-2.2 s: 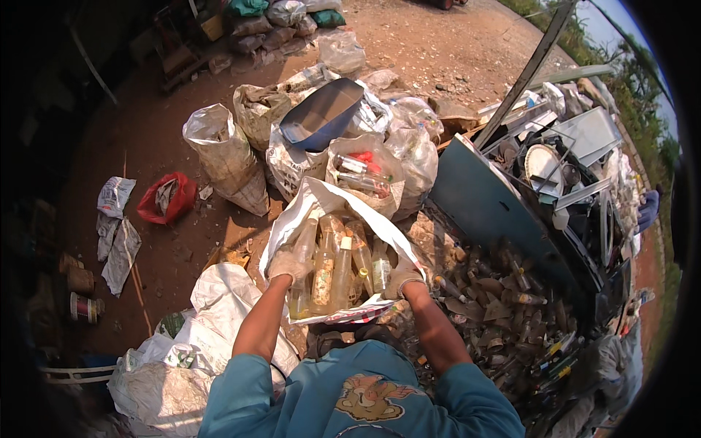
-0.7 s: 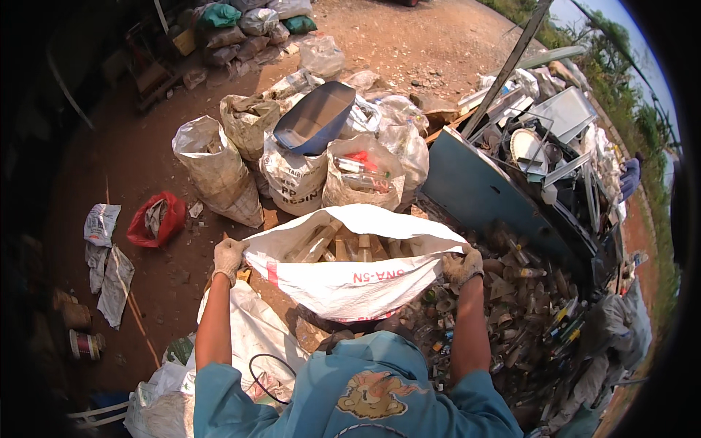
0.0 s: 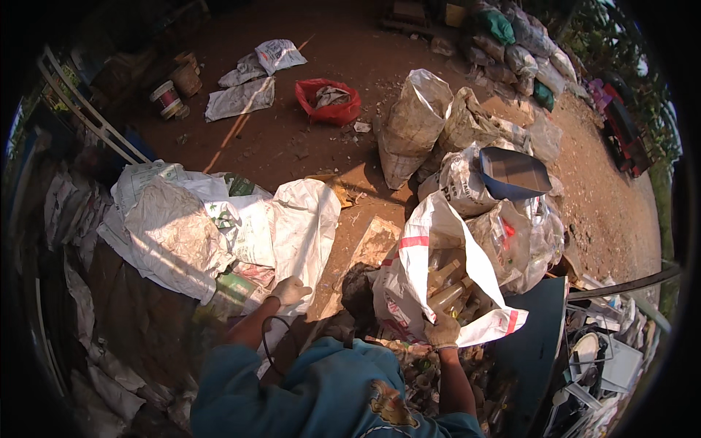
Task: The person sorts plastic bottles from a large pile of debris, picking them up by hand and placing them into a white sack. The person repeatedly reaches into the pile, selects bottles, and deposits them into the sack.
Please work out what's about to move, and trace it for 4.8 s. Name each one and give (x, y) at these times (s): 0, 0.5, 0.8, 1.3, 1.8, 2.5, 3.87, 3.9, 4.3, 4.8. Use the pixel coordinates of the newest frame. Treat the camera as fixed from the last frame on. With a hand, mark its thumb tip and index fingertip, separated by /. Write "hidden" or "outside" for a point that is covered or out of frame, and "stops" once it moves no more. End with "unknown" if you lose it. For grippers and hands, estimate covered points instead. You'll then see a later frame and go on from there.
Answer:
white sack with red print, full of bottles: (440, 279) (438, 288) (413, 284) (438, 296) (440, 295) (390, 290) (413, 167) (411, 164) (411, 170) (404, 166)
left hand: (310, 290)/(301, 289) (255, 363)/(247, 363) (284, 319)/(276, 310) (392, 289)/(389, 239) (426, 247)/(427, 248) (346, 238)/(351, 239) (372, 115)/(365, 110) (370, 120)/(361, 111) (388, 144)/(388, 123) (359, 130)/(365, 137)
right hand: (429, 320)/(439, 313) (456, 317)/(473, 305) (371, 354)/(388, 345) (483, 366)/(486, 359) (478, 319)/(510, 319) (453, 332)/(448, 329) (493, 194)/(483, 193) (493, 193)/(483, 188) (482, 195)/(472, 208) (476, 185)/(468, 184)

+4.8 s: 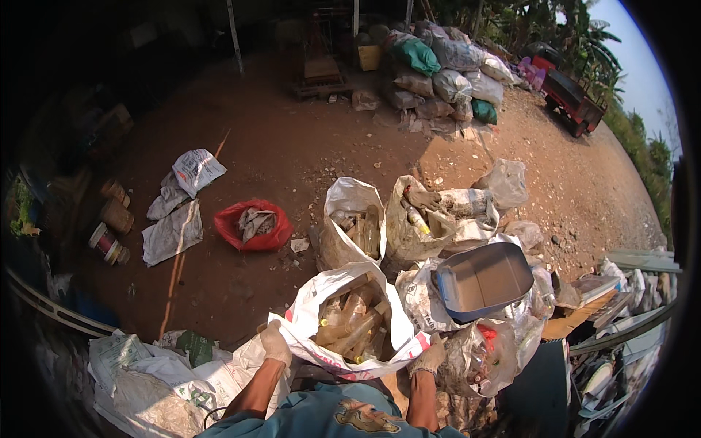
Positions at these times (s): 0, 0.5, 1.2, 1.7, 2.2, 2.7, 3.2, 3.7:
white sack with red print, full of bottles: (348, 323) (378, 312) (370, 311) stops
plain white woven sack: (246, 364) (246, 364) (246, 364) (250, 392) (257, 403) (322, 416) outside outside
left hand: (280, 320)/(288, 325) (322, 279)/(318, 287) (280, 412)/(283, 418) (299, 436)/outside (292, 403)/(295, 405) outside/(366, 404) outside outside
right hand: (436, 332)/(427, 332) (462, 316)/(457, 326) (335, 369)/(337, 365) (439, 384)/(442, 382) (372, 427)/(375, 407) (401, 403)/(394, 391) outside outside

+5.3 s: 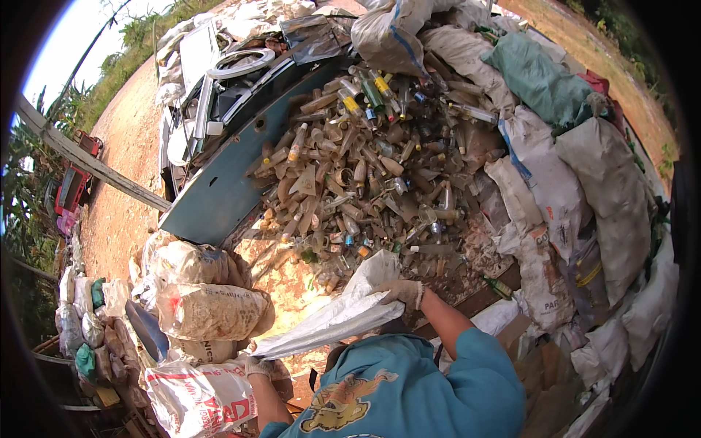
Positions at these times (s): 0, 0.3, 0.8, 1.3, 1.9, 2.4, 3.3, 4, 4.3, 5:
plain white woven sack: (334, 315) (328, 316) (310, 316) (322, 320) (321, 346) (330, 334) (313, 320) (324, 307) (320, 319) (267, 365)
left hand: (250, 343)/(261, 336) (267, 348)/(269, 345) (242, 350)/(247, 338) (238, 353)/(234, 354) (247, 375)/(253, 362) (272, 349)/(276, 344) (248, 325)/(258, 320) (270, 322)/(274, 316) (258, 348)/(266, 341) (301, 378)/(287, 369)
right hand: (378, 305)/(368, 300) (384, 271)/(380, 270) (375, 295)/(377, 278) (373, 334)/(366, 326) (387, 317)/(380, 310) (377, 308)/(379, 307) (388, 271)/(387, 271) (389, 272)/(388, 270) (387, 282)/(390, 278) (303, 385)/(300, 374)

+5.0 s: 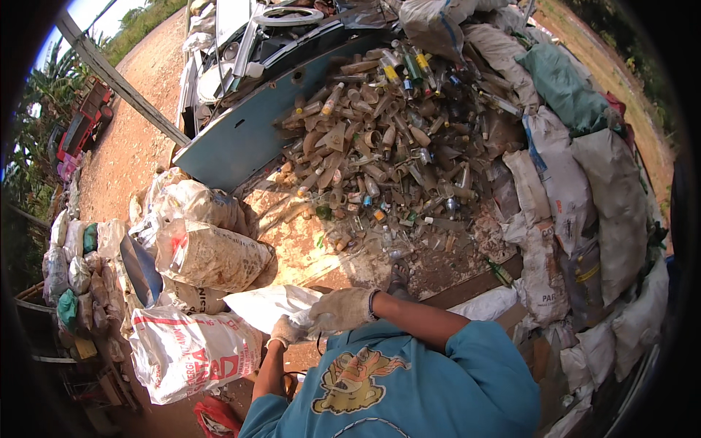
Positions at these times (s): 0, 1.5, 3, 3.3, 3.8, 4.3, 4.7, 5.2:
plain white woven sack: (276, 309) (339, 320) (325, 291) (327, 291) (332, 282) (336, 278) (337, 275) (349, 274)
small clear bluish bottle: hidden (400, 268) (400, 268) (381, 253) hidden hidden hidden hidden
small brown bottle: hidden hidden (342, 242) (342, 242) (345, 247) (349, 253) (349, 259) (349, 266)
left hand: (305, 332)/(289, 321) (389, 378)/(385, 380) (335, 270)/(317, 267) (342, 270)/(323, 263) (339, 276)/(325, 272) (340, 280)/(327, 274) (356, 258)/(342, 251) (335, 275)/(320, 269)
right hand: (326, 325)/(321, 314) (411, 342)/(404, 338) (406, 263)/(400, 262) (388, 249)/(383, 246) (343, 257)/(332, 245) (352, 258)/(344, 249) (344, 275)/(340, 267) (381, 282)/(376, 282)

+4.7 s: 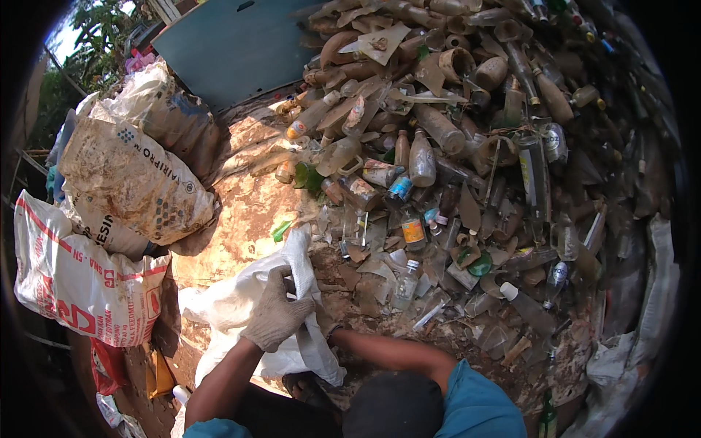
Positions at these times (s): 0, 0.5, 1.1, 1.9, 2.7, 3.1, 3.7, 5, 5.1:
plain white woven sack: (263, 312) (285, 323) (292, 327) (297, 322) (282, 323) stops
small brown bottle: (299, 295) (282, 313) (282, 313) hidden hidden hidden hidden hidden hidden
clear bottle with orange label: (413, 230) (413, 230) (413, 230) (413, 230) (413, 230) (413, 230) (413, 230) (403, 248) (402, 251)
small clear bottle with white cap: (405, 285) (405, 285) (405, 285) hidden hidden hidden (379, 277) hidden hidden
left hand: (306, 305)/(289, 272) (239, 315)/(220, 284) (240, 343)/(227, 328) (264, 336)/(253, 322) (382, 297)/(339, 263) (359, 329)/(342, 279) (388, 286)/(359, 285) (386, 274)/(381, 261) (386, 275)/(380, 262)
right hand: (288, 315)/(297, 295) (347, 369)/(343, 360) (336, 247)/(339, 232) (366, 288)/(363, 282) (363, 272)/(364, 255) (379, 289)/(378, 265) (392, 278)/(416, 263) (394, 282)/(402, 259) (394, 284)/(402, 261)

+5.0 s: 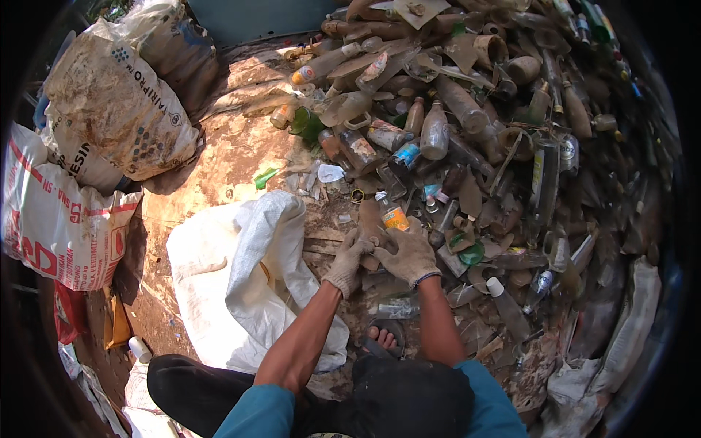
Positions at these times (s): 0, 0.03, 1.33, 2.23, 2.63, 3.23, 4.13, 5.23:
plain white woven sack: (250, 283) (250, 283) (257, 285) (262, 274) (255, 270) stops
handful of glass shards and small bottles: hidden hidden hidden (501, 226) (501, 226) (477, 207) (464, 212) (466, 210)
left hand: (372, 244)/(367, 229) (372, 245)/(365, 229) (195, 293)/(207, 307) (241, 318)/(220, 317) (379, 264)/(354, 219) (455, 239)/(412, 203) (437, 247)/(419, 188) (447, 234)/(434, 208)
right hand: (380, 253)/(391, 230) (380, 255)/(391, 233) (324, 276)/(329, 249) (253, 297)/(255, 264) (484, 226)/(509, 216) (484, 213)/(504, 211) (455, 236)/(482, 217) (467, 211)/(457, 215)

